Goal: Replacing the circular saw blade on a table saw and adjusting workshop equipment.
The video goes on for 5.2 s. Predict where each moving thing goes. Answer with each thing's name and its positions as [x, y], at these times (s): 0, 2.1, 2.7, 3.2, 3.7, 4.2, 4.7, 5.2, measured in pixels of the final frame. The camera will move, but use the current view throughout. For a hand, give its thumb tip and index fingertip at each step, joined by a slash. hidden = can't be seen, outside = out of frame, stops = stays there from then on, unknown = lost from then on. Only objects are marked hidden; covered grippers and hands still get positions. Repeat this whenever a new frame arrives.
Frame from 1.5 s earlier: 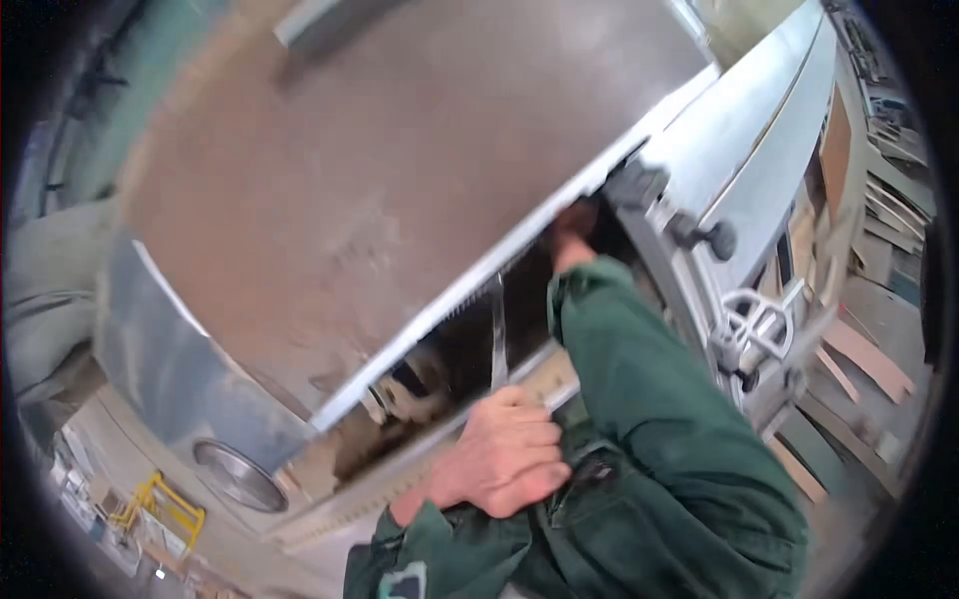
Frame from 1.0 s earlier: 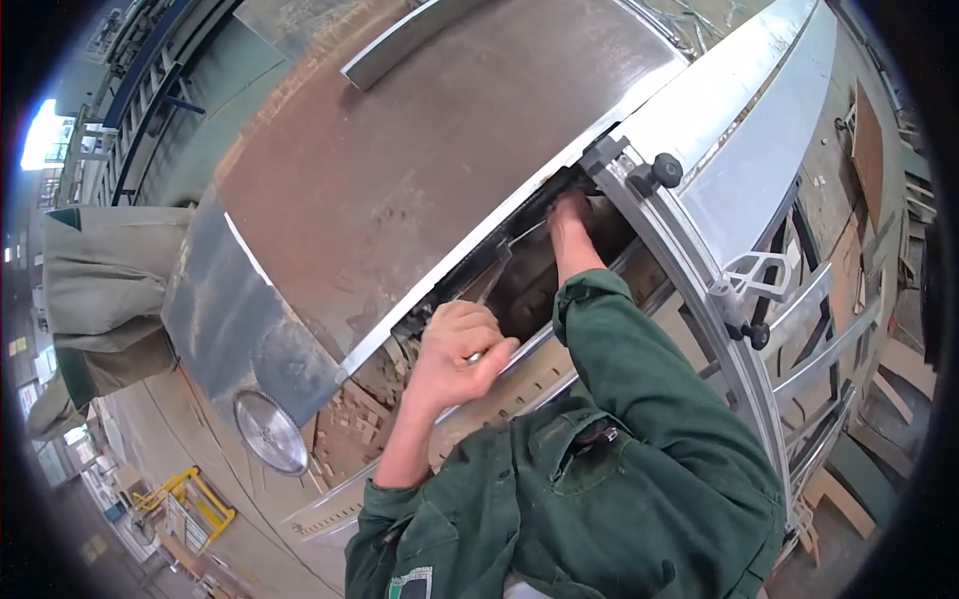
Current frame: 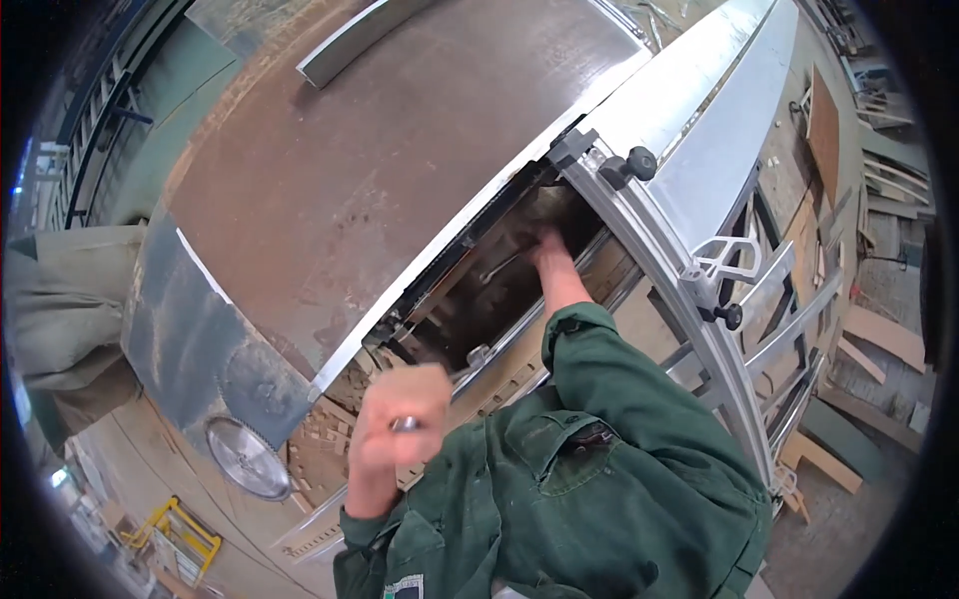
large steel ring wrench: [437, 386] [354, 561] [357, 432] [521, 204] [641, 139] [652, 150] [665, 138] [666, 139]
smaller steel ring wrench: [514, 259] [487, 350] [351, 389] [509, 161] [640, 113] [657, 121] [669, 117] [558, 270]
circular saw blade: [247, 458] [247, 458] [247, 458] [260, 455] [205, 453] [207, 82] [253, 33] [277, 33]
left hand: [431, 452]/[422, 436] outside [465, 537]/[438, 521] [287, 498]/[293, 485] [225, 498]/[223, 492] [178, 115]/[175, 115] [246, 54]/[245, 51] [208, 167]/[221, 182]
right hand: [538, 217]/[531, 211] [455, 305]/[448, 325] [356, 380]/[351, 399] [497, 195]/[500, 200] [626, 145]/[627, 157] [658, 153]/[648, 159] [657, 147]/[649, 170] [648, 146]/[648, 163]

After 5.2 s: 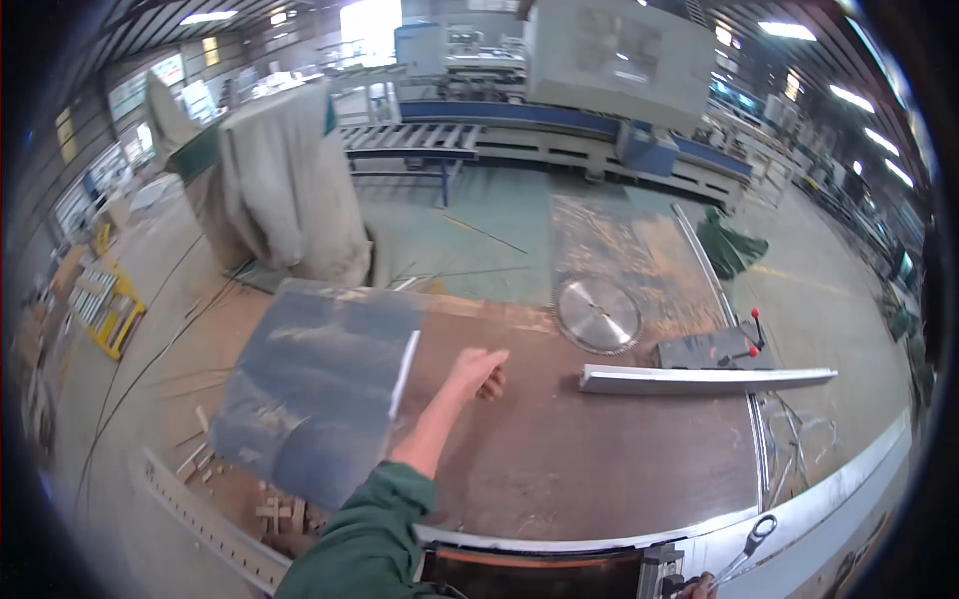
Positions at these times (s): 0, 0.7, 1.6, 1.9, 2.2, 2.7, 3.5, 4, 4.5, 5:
large steel ring wrench: [722, 577] outside [334, 565] hidden hidden hidden hidden hidden hidden hidden
smaller steel ring wrench: outside [331, 590] [326, 562] hidden hidden hidden hidden hidden hidden hidden
left hand: [505, 355]/[498, 370] outside [286, 566]/[274, 559] [291, 570]/[276, 562] [291, 570]/[277, 563] [293, 567]/[278, 560] [291, 567]/[277, 560] [290, 567]/[276, 560] [290, 566]/[275, 558] [270, 586]/[260, 582]
right hand: [709, 576]/[700, 585] outside [339, 564]/[351, 571] [366, 583]/[370, 585] [363, 580]/[373, 579] [365, 569]/[369, 566] [352, 569]/[351, 564] [337, 567]/[337, 561] [349, 561]/[356, 562] outside/[350, 577]

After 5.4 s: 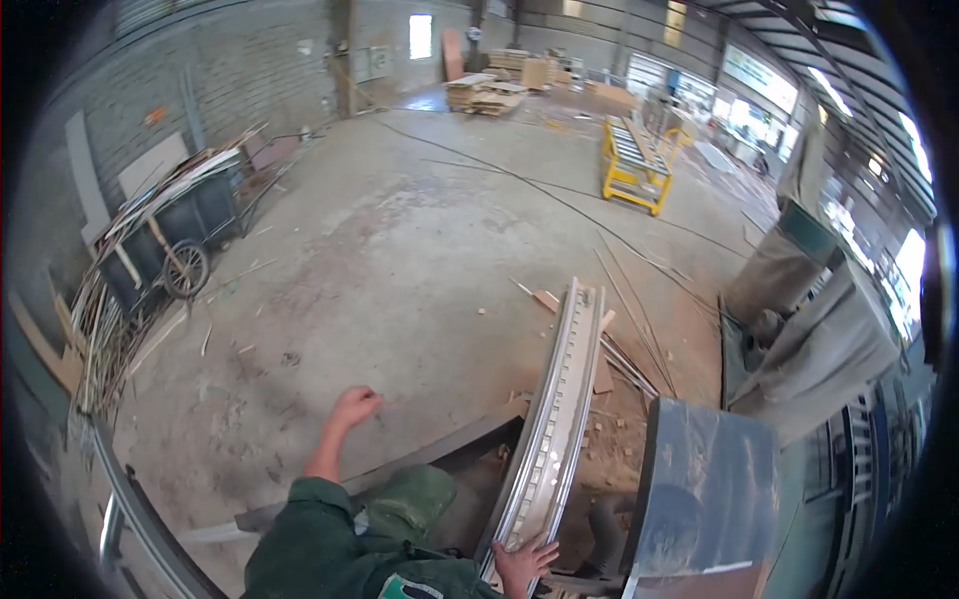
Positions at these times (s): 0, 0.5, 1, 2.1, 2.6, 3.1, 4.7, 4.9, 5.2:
left hand: [381, 400]/[375, 401] [295, 392]/[293, 394] [367, 318]/[364, 325] [457, 310]/[456, 318] [405, 334]/[404, 339] [346, 245]/[342, 250] [425, 127]/[424, 130] [435, 125]/[435, 129] [444, 126]/[442, 127]
right hand: [491, 545]/[549, 536] [509, 545]/[558, 536] [516, 546]/[548, 542] [358, 451]/[348, 463] [298, 408]/[292, 411] [361, 362]/[358, 368] [485, 146]/[489, 147] [497, 137]/[498, 139] [502, 115]/[501, 118]

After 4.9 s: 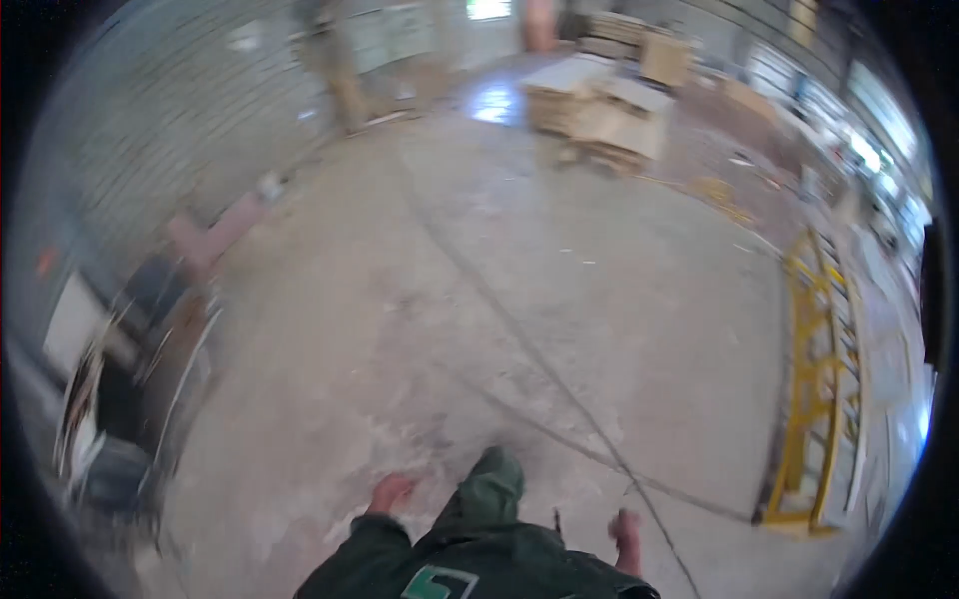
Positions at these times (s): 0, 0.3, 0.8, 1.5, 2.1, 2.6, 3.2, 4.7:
grey air hose: hidden hidden [690, 146] [690, 146] [690, 146] [690, 146] [690, 146] [756, 137]
left hand: [413, 484]/[413, 486] [459, 411]/[454, 408] [585, 205]/[584, 207] [636, 174]/[633, 175] [677, 147]/[676, 148] [697, 143]/[696, 144] [714, 137]/[714, 138] [735, 120]/[734, 121]
right hand: [612, 515]/[612, 514] [661, 386]/[657, 392] [651, 381]/[654, 385] [717, 209]/[716, 213] [740, 199]/[739, 202] [757, 171]/[756, 174] [765, 172]/[766, 173] [770, 147]/[769, 147]

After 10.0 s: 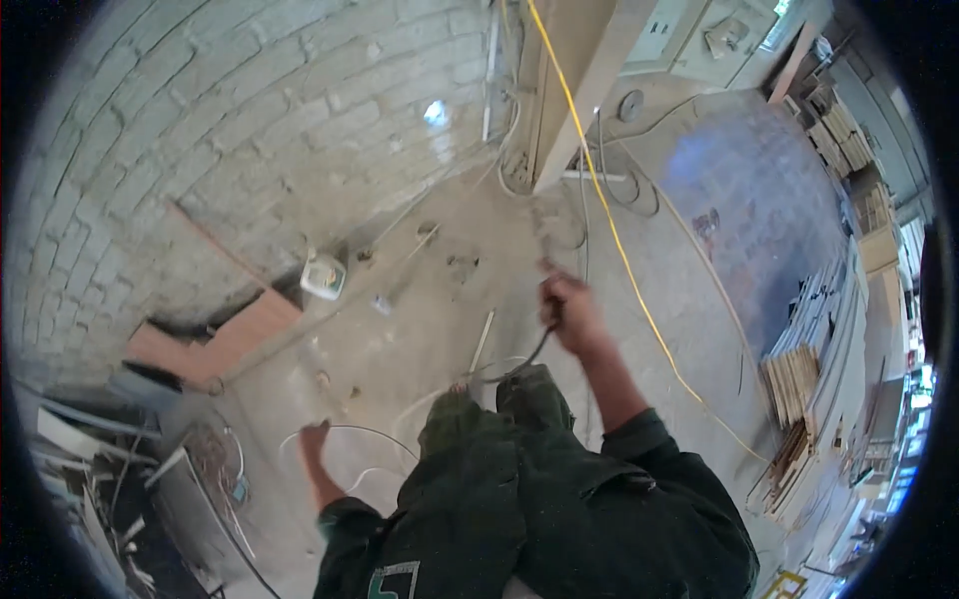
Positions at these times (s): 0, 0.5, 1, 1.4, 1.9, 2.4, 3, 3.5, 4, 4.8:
grey air hose: [517, 367] [485, 157] [484, 168] [490, 174] [503, 151] [483, 161] [478, 272] [640, 526] [614, 516] [561, 538]
left hand: [326, 434]/[320, 433] [485, 139]/[492, 147] [496, 120]/[498, 128] [496, 113]/[505, 121] [500, 117]/[509, 124] [493, 119]/[498, 121] [488, 300]/[481, 306] [598, 526]/[604, 527] [625, 469]/[624, 458] [542, 534]/[536, 524]
right hand: [550, 282]/[541, 266] [522, 130]/[530, 127] [502, 108]/[512, 108] [499, 111]/[508, 110] [498, 108]/[502, 106] [497, 98]/[497, 104] [459, 232]/[459, 238] [310, 422]/[313, 421] [348, 571]/[347, 553] [505, 558]/[499, 542]

